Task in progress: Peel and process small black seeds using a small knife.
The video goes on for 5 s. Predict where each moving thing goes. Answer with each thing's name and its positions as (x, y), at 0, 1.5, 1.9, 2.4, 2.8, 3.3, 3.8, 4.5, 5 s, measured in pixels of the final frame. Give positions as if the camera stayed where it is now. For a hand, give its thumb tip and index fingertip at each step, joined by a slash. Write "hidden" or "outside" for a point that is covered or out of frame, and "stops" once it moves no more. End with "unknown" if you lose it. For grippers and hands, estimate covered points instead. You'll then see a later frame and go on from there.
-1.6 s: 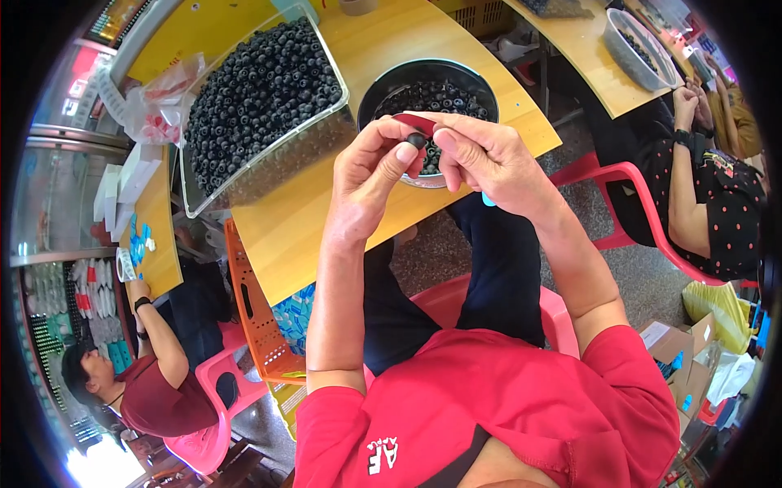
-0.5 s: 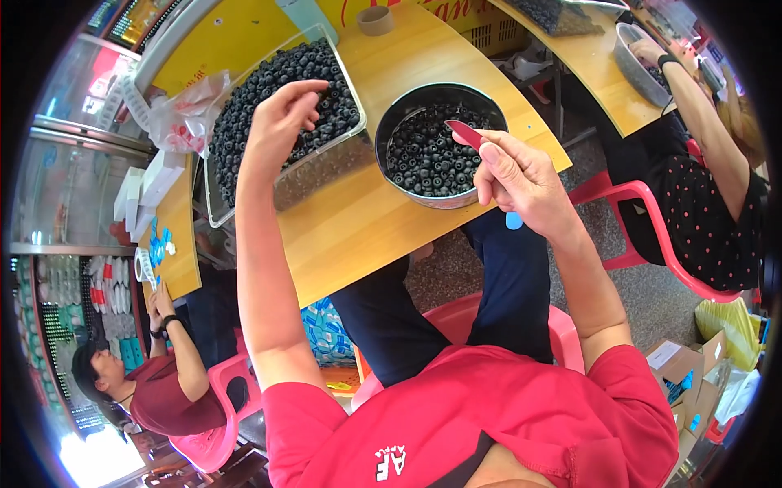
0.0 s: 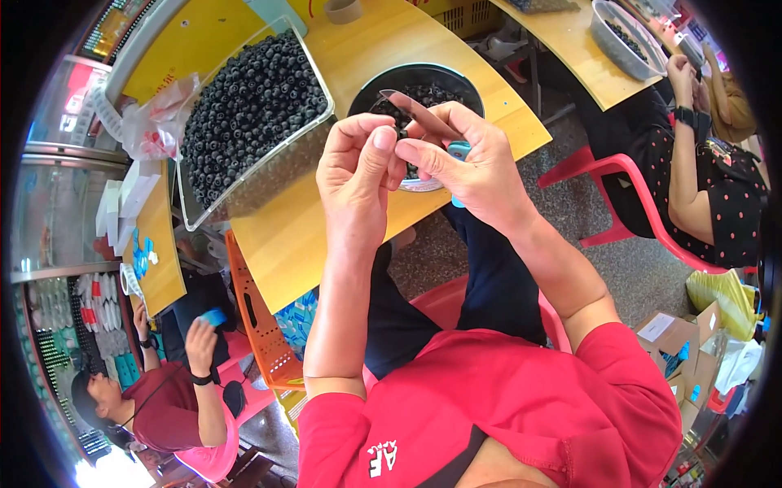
small knife with blue handle: (442, 134) (435, 135) (425, 155) (435, 151) (448, 141) (459, 143) (466, 130) (448, 140) (445, 143)
small black seed: (396, 137) (387, 145) (394, 154) (399, 143) hidden hidden hidden hidden hidden
small black seed: hidden hidden hidden hidden hidden hidden (283, 83) (403, 144) (405, 159)
left hand: (378, 128)/(388, 122) (391, 156)/(394, 137) (393, 157)/(398, 142) (399, 152)/(401, 136) (409, 165)/(408, 138) (265, 86)/(267, 74) (275, 86)/(286, 79) (392, 154)/(405, 135) (408, 168)/(408, 149)
right hand: (408, 146)/(403, 119) (430, 124)/(404, 125) (418, 154)/(390, 123) (422, 142)/(393, 119) (446, 130)/(424, 128) (459, 130)/(430, 136) (465, 119)/(438, 127) (419, 151)/(410, 137) (421, 154)/(406, 133)

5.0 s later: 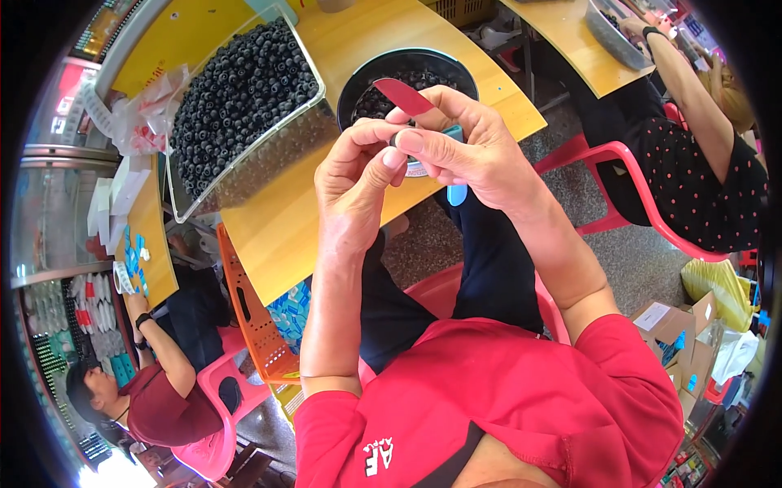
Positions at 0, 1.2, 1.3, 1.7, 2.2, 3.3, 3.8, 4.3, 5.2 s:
small knife with blue handle: (437, 122) (418, 140) (418, 140) (421, 138) (417, 138) (462, 102) (461, 105) (434, 113) (429, 137)
small black seed: (396, 140) (383, 135) (382, 135) (380, 128) (379, 136) hidden hidden hidden hidden
small black seed: hidden hidden hidden hidden hidden hidden hidden (364, 118) (395, 141)
left hand: (399, 149)/(400, 129) (376, 141)/(375, 126) (376, 142)/(374, 126) (374, 138)/(372, 117) (373, 142)/(372, 124) (315, 90)/(316, 79) (282, 91)/(274, 83) (365, 130)/(360, 101) (408, 156)/(397, 125)
right hand: (413, 133)/(397, 113) (414, 133)/(386, 110) (413, 133)/(385, 110) (419, 123)/(383, 110) (413, 130)/(385, 115) (458, 89)/(433, 85) (459, 97)/(431, 94) (418, 115)/(398, 102) (411, 126)/(397, 141)

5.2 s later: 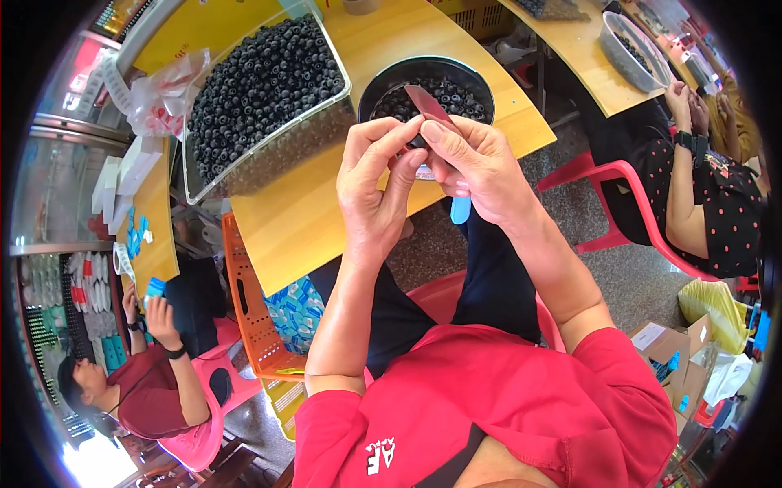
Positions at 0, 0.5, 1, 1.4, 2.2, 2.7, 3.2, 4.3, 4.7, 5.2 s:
small knife with blue handle: (450, 139) (451, 132) (441, 130) (424, 145) (420, 149) (421, 149) (425, 149) (449, 125) (477, 118) (471, 128)
small black seed: (417, 140) (412, 143) (396, 144) (392, 143) (388, 151) (392, 148) (394, 148) (417, 146) hidden hidden
left hand: (427, 156)/(420, 125) (421, 154)/(413, 132) (396, 153)/(397, 136) (386, 152)/(389, 132) (382, 157)/(388, 141) (390, 153)/(391, 137) (389, 157)/(389, 145) (418, 153)/(420, 134) (349, 88)/(354, 73) (310, 79)/(301, 69)
right hand: (434, 127)/(418, 141) (423, 125)/(416, 131) (421, 128)/(407, 132) (423, 152)/(398, 122) (418, 153)/(392, 129) (418, 151)/(395, 131) (423, 147)/(394, 128) (430, 125)/(411, 121) (467, 111)/(446, 104) (461, 122)/(438, 119)

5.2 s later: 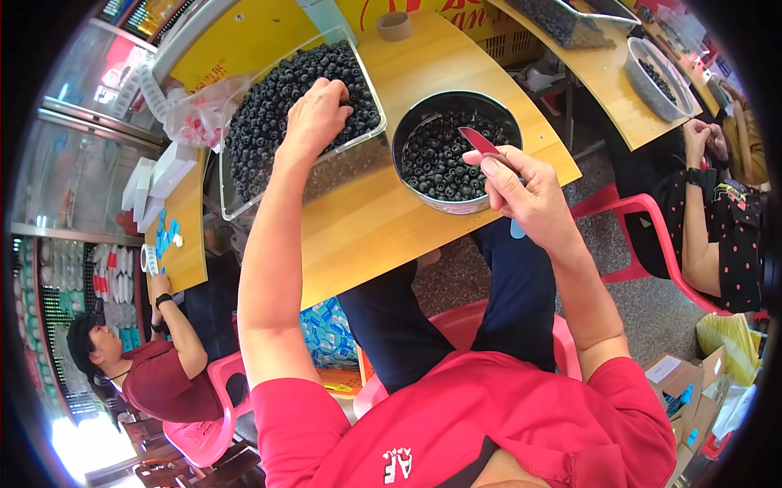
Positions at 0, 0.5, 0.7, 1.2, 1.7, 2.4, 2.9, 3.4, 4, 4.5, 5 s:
small knife with blue handle: (499, 168) (491, 158) (483, 162) (473, 183) (469, 185) (457, 189) (462, 193) (463, 185) (476, 173) (475, 169) (478, 167)
small black seed: hidden (421, 153) (427, 158) (440, 171) (442, 178) (424, 183) (425, 179) (425, 176) (426, 181) (445, 191) (442, 178)
left hand: (346, 106)/(337, 97) (427, 163)/(421, 142) (444, 180)/(442, 166) (450, 183)/(441, 168) (447, 187)/(440, 169) (425, 185)/(429, 170) (423, 187)/(428, 175) (421, 184)/(425, 169) (426, 191)/(431, 171) (447, 202)/(450, 179) (430, 185)/(446, 166)
right hand: (489, 163)/(468, 159) (463, 153)/(449, 146) (447, 165)/(443, 147) (462, 159)/(448, 178) (457, 166)/(446, 189) (452, 184)/(431, 160) (458, 178)/(431, 167) (460, 174)/(434, 164) (450, 172)/(435, 160) (447, 172)/(438, 160) (454, 168)/(443, 157)

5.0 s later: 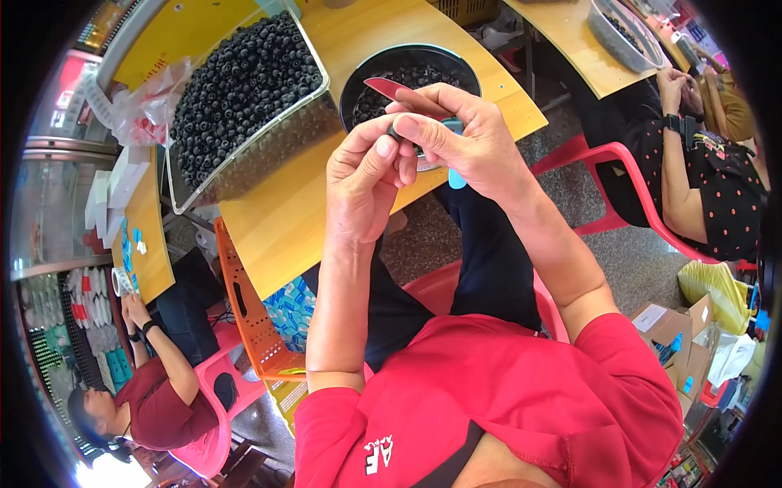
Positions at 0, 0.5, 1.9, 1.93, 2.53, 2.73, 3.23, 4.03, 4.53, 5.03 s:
small knife with blue handle: (435, 115) (464, 109) (437, 121) (437, 122) (422, 131) (416, 142) (415, 146) (439, 131) (462, 115) (463, 120)
small black seed: hidden hidden (386, 124) (387, 124) (384, 134) (380, 139) (380, 142) (388, 147) hidden hidden
left hand: (383, 141)/(398, 118) (357, 106)/(367, 87) (376, 131)/(378, 104) (379, 132)/(379, 105) (387, 141)/(386, 120) (382, 145)/(384, 125) (382, 146)/(387, 132) (388, 156)/(383, 134) (374, 128)/(371, 102) (306, 86)/(303, 74)
right hand: (408, 117)/(395, 109) (461, 92)/(431, 87) (438, 106)/(407, 110) (434, 109)/(405, 114) (409, 136)/(388, 98) (405, 138)/(378, 103) (404, 138)/(374, 105) (404, 139)/(395, 131) (436, 116)/(427, 110) (437, 121)/(429, 119)

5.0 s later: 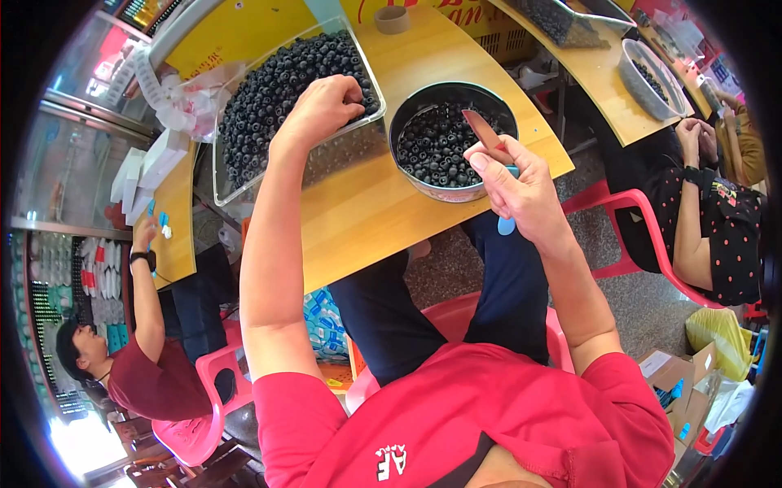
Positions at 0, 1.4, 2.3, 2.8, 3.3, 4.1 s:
small knife with blue handle: (501, 159) (474, 163) (455, 175) (457, 175) (456, 181) (467, 162)
small black seed: hidden (429, 163) (419, 175) (424, 173) (422, 181) (435, 167)
left hand: (356, 106)/(354, 93) (437, 175)/(431, 155) (413, 181)/(423, 165) (419, 178)/(425, 161) (415, 187)/(423, 171) (430, 175)/(441, 156)
right hand: (479, 157)/(471, 154) (470, 155)/(448, 177) (451, 175)/(432, 154) (456, 169)/(436, 154) (453, 175)/(431, 160) (465, 160)/(447, 147)

